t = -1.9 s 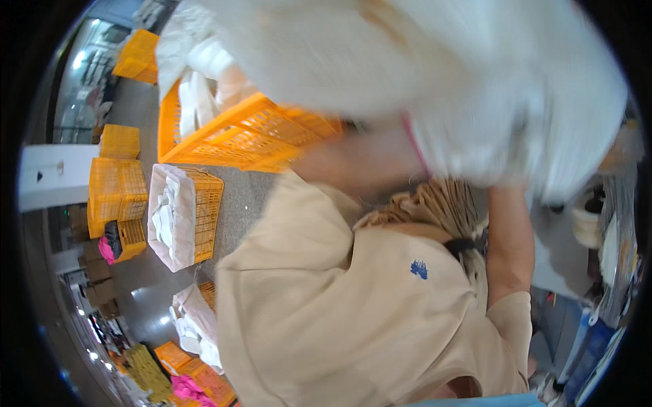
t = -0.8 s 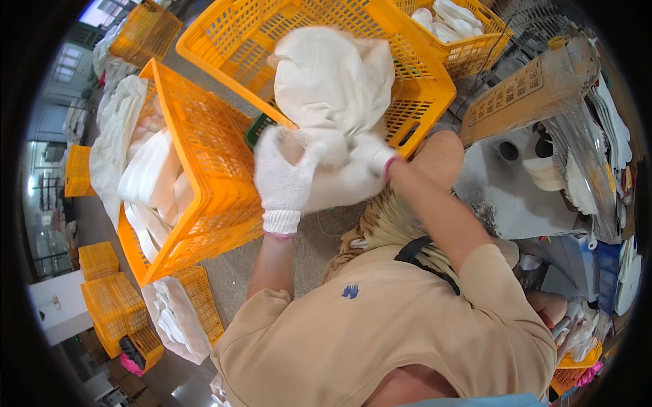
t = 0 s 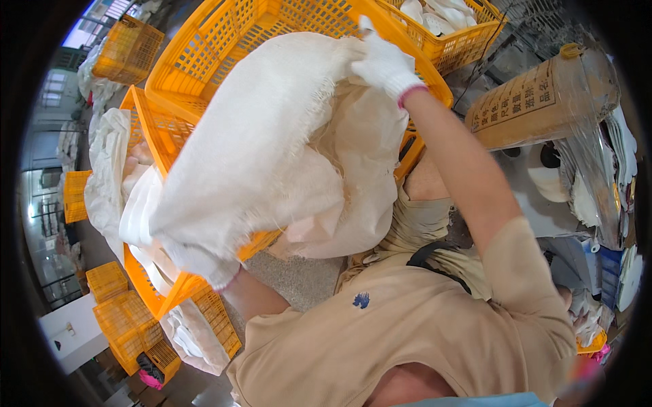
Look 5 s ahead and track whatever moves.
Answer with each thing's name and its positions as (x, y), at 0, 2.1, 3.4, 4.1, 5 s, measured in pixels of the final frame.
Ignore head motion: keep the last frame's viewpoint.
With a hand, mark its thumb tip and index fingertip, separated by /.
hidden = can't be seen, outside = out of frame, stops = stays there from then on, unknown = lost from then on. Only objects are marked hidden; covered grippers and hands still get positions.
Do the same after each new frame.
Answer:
frayed white liner cloth: (285, 148) (293, 114) (314, 86) (245, 129) hidden
empty orange plastic crate: (285, 102) (285, 102) (285, 102) (281, 137) hidden
left hand: (161, 232)/(159, 214) (364, 214)/(351, 189) (347, 204)/(330, 193) (297, 215)/(277, 206) unknown
right hand: (360, 59)/(359, 34) (379, 176)/(373, 166) (448, 92)/(440, 87) (377, 99)/(378, 91) unknown

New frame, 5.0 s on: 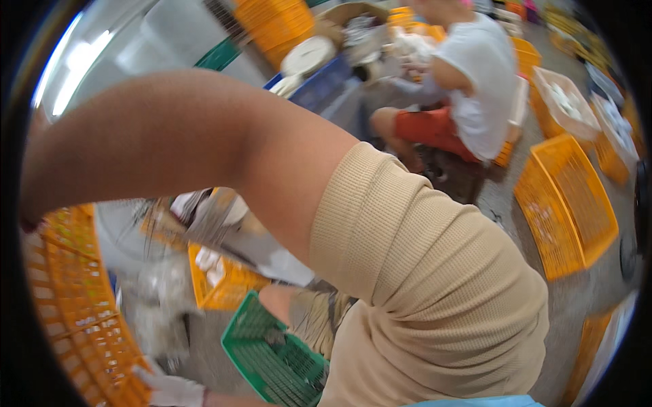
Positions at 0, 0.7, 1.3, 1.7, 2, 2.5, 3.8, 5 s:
frayed white liner cloth: hidden hidden (588, 345) (534, 281) (397, 204) stops
empty orange plastic crate: (76, 315) hidden (548, 331) (530, 306) hidden hidden hidden hidden
orange crate of white soles: outside outside outside outside outside outside (243, 359) (242, 363)
white cover cloth: outside outside outside outside outside outside (197, 405) outside
left hand: (132, 372)/(121, 373) (555, 88)/(550, 32) (394, 225)/(394, 213) (351, 242)/(349, 231) (291, 308)/(282, 305) outside (238, 298)/(238, 301) outside

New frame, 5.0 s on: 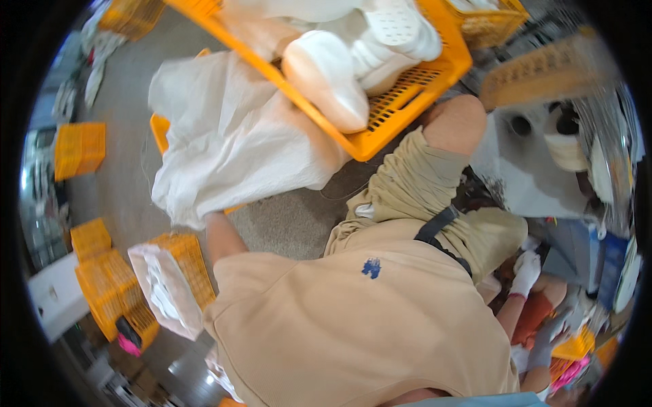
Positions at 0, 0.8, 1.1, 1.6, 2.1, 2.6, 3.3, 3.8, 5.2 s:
white cover cloth: (239, 137) (282, 125) stops
white shoe sole: hidden (399, 27) (400, 45) (407, 55) (416, 62) (427, 99) (497, 212) (500, 234) (527, 172)
white shoe sole: hidden hidden (416, 73) (394, 47) (394, 65) (371, 57) (412, 76) stops
left hand: (214, 187)/(209, 186) (414, 32)/(388, 16) (378, 100)/(380, 63) (398, 67)/(394, 47) (388, 89)/(385, 66) (377, 98)/(363, 60) (473, 144)/(476, 113) (499, 222)/(512, 208) (518, 169)/(515, 154)
right hand: (526, 254)/(524, 258) (484, 222)/(486, 218) (480, 208)/(482, 203) (472, 205)/(470, 201) (409, 125)/(427, 75) (427, 101)/(425, 93) (496, 261)/(504, 235) (529, 247)/(533, 240) (565, 181)/(560, 181)

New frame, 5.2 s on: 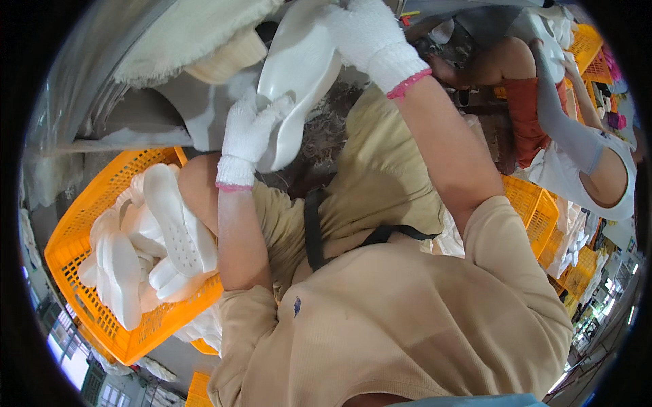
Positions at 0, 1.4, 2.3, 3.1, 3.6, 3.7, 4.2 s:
white shoe sole: (297, 81) (345, 48) (265, 72) (334, 123) (358, 119) (332, 134) (296, 125)
left hand: (288, 99)/(274, 86) (337, 50)/(337, 48) (267, 56)/(272, 51) (265, 55)/(297, 47) (333, 83)/(322, 88) (286, 71)/(301, 76) (236, 71)/(269, 57)
right hand: (327, 9)/(332, 10) (362, 97)/(346, 70) (250, 87)/(265, 79) (309, 140)/(301, 111) (368, 161)/(358, 118) (345, 170)/(337, 128) (302, 190)/(312, 156)

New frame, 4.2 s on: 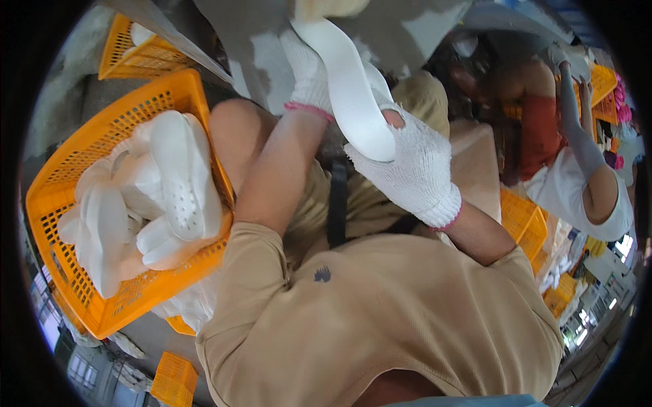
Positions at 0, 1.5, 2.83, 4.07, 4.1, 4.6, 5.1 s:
white shoe sole: (348, 90) (343, 73) (494, 168) hidden hidden hidden hidden
white shoe sole: (177, 175) (177, 175) (177, 175) (387, 14) (377, 12) (348, 42) (405, 55)
left hand: (291, 27)/(325, 23) (288, 34)/(335, 27) (245, 111)/(224, 105) (358, 4)/(355, 9) (344, 9)/(334, 18) (339, 57)/(300, 39) (397, 27)/(390, 22)
right hand: (352, 151)/(370, 118) (353, 114)/(361, 92) (477, 194)/(486, 185) (446, 33)/(442, 27) (441, 27)/(436, 25) (404, 3)/(400, 9) (432, 56)/(436, 40)

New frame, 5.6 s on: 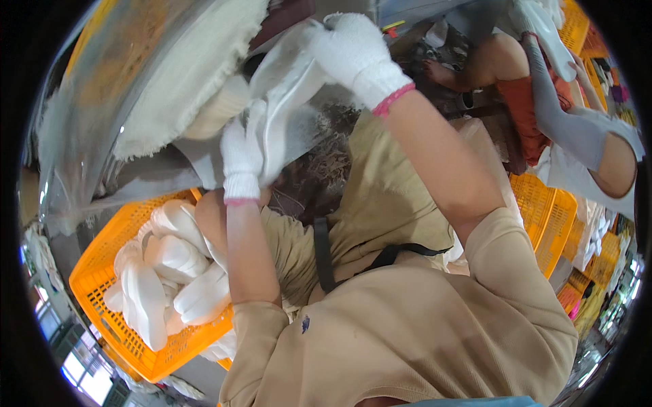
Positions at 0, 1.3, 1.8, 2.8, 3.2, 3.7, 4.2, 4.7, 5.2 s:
white shoe sole: (285, 92) (268, 107) (320, 171) (300, 146) (270, 140) (387, 159) hidden hidden hidden
white shoe sole: (211, 244) (211, 244) (211, 244) (211, 244) (211, 244) (211, 244) (260, 242) (381, 113) (292, 84)
left hand: (266, 99)/(258, 101) (265, 101)/(268, 93) (255, 91)/(286, 82) (255, 106)/(274, 97) (237, 108)/(256, 94) (226, 191)/(217, 171) (271, 264)/(272, 246) (328, 76)/(335, 62) (261, 106)/(252, 106)
right hand: (308, 38)/(326, 38) (240, 134)/(256, 118) (262, 187)/(267, 149) (246, 160)/(265, 130) (290, 191)/(301, 171) (457, 196)/(451, 174) (400, 182)/(388, 156) (419, 175)/(431, 134) (321, 56)/(326, 58)

